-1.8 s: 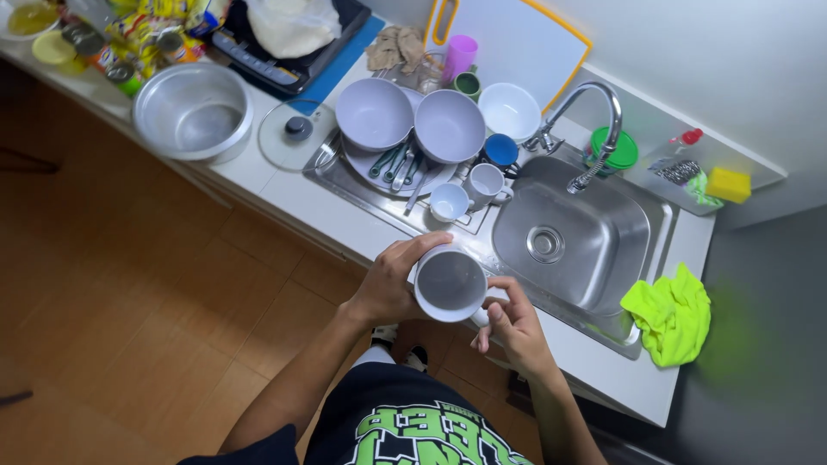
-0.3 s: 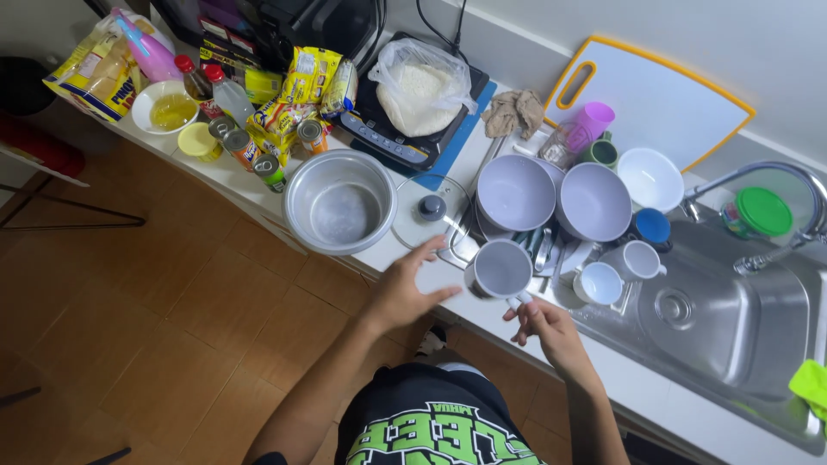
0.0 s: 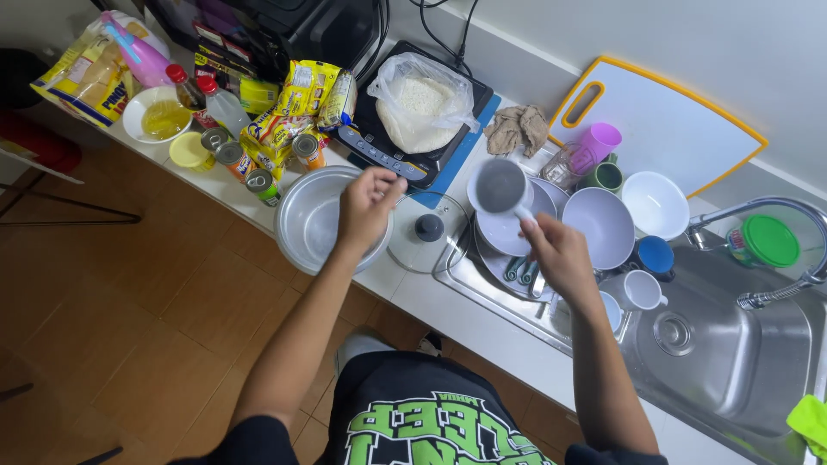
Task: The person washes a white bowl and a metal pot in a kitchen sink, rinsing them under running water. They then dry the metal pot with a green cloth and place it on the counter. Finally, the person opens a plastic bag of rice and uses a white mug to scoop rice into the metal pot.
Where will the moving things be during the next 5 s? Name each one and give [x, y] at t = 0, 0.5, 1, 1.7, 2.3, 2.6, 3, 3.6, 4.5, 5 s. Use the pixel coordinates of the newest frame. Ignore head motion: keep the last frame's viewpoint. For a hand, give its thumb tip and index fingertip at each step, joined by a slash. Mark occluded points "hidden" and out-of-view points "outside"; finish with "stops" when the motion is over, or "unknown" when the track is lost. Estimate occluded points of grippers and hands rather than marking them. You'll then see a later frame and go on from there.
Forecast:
white printed mug: [499, 189] [459, 69] [448, 64] [456, 60] [455, 67] [452, 67] [442, 71] [443, 71] [423, 76] [429, 69]
left hand: [406, 186]/[397, 180] [407, 91]/[392, 104] [393, 101]/[393, 107] [398, 93]/[390, 98] [393, 93]/[386, 84] [387, 89]/[390, 85] [388, 81]/[387, 73] [381, 83]/[384, 73] [385, 78]/[393, 70] [400, 71]/[409, 72]
right hand: [525, 223]/[520, 242] [459, 84]/[476, 95] [433, 87]/[454, 85] [442, 78]/[460, 81] [437, 90]/[458, 89] [434, 91]/[451, 92] [427, 97]/[444, 98] [427, 96]/[444, 95] [420, 96]/[440, 101] [442, 73]/[456, 92]

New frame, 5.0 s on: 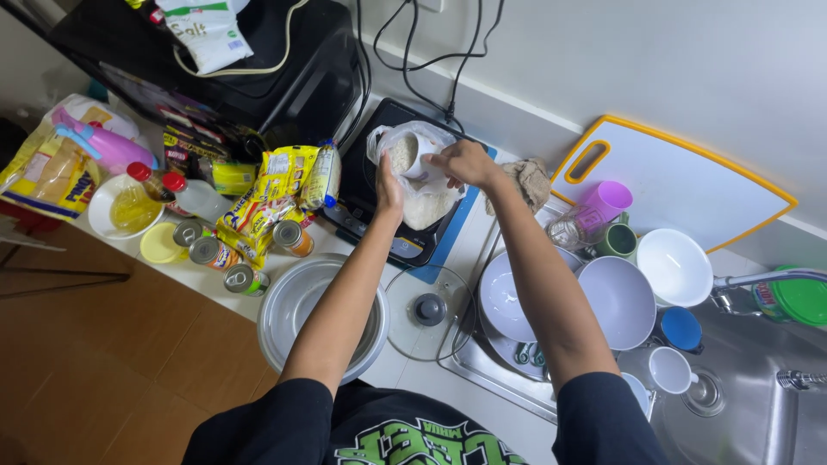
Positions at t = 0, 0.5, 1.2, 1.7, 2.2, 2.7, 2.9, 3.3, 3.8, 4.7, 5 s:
white printed mug: [411, 154] [411, 152] [412, 151] [421, 151] [427, 149] [421, 147] [416, 149] [415, 151] [412, 149] [422, 141] [424, 138]
left hand: [381, 151]/[391, 145] [376, 150]/[386, 146] [406, 155]/[396, 144] [370, 155]/[379, 151] [367, 154]/[380, 141] [370, 150]/[375, 132] [372, 147]/[377, 129] [387, 140]/[389, 123] [379, 137]/[386, 121] [375, 140]/[385, 131] [373, 147]/[377, 140]
right hand: [425, 158]/[443, 173] [428, 153]/[448, 175] [428, 156]/[444, 176] [425, 155]/[446, 168] [418, 166]/[432, 171] [409, 167]/[429, 171] [408, 166]/[432, 172] [424, 151]/[439, 166] [434, 143]/[455, 169] [455, 135]/[468, 163] [459, 135]/[472, 163]

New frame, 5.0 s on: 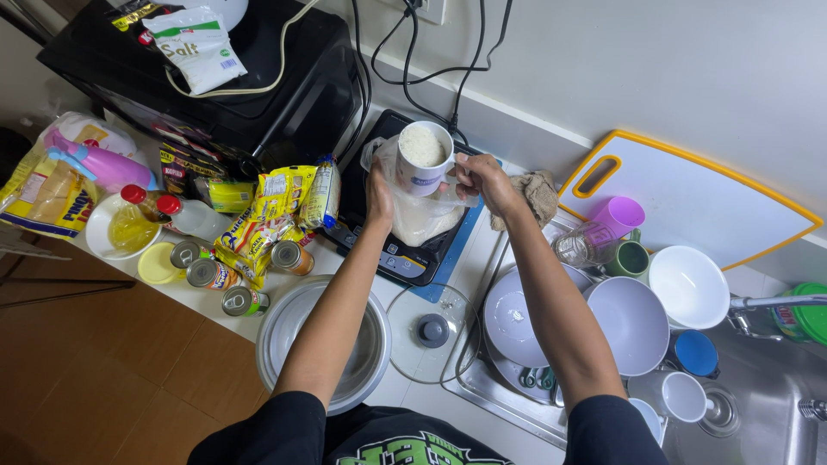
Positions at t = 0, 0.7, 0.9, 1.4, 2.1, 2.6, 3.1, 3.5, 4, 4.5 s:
white printed mug: [424, 156] [433, 139] [436, 141] [456, 173] [429, 287] [370, 328] [356, 323] [350, 312] [346, 316] [343, 318]
left hand: [373, 161]/[377, 152] [375, 163]/[378, 163] [391, 168]/[384, 160] [386, 191]/[344, 176] [288, 343]/[249, 338] [285, 371]/[281, 369] [277, 368]/[280, 365] [279, 384]/[249, 361] [304, 389]/[289, 361] [303, 379]/[302, 360]
right hand: [461, 153]/[474, 181] [471, 142]/[483, 173] [477, 143]/[486, 176] [498, 183]/[502, 213] [474, 298]/[465, 312] [393, 350]/[409, 358] [353, 360]/[381, 351] [361, 359]/[377, 345] [361, 368]/[379, 356] [355, 370]/[374, 360]

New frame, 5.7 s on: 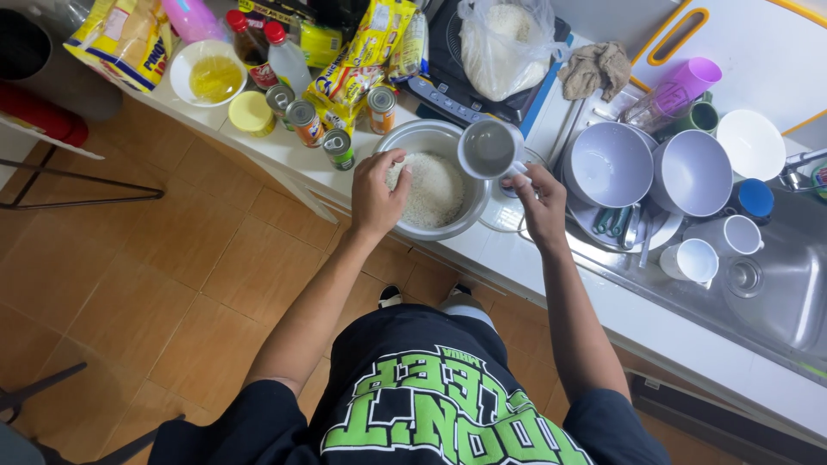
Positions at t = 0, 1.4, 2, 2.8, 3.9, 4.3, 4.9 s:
white printed mug: [491, 149] outside outside [510, 0] outside [567, 8] [498, 124]
clear plastic bag of rice: [507, 46] [494, 37] [505, 21] [522, 23] [507, 20] stops
left hand: [410, 167]/[406, 152] [487, 53]/[470, 36] [486, 31]/[471, 9] [500, 15]/[465, 8] [490, 24]/[466, 14] [470, 30]/[452, 26] [394, 151]/[390, 134]
right hand: [511, 180]/[508, 184] [522, 18]/[540, 6] [519, 30]/[528, 25] outside/[555, 20] outside/[605, 10] [620, 22]/[603, 54] [535, 147]/[534, 153]

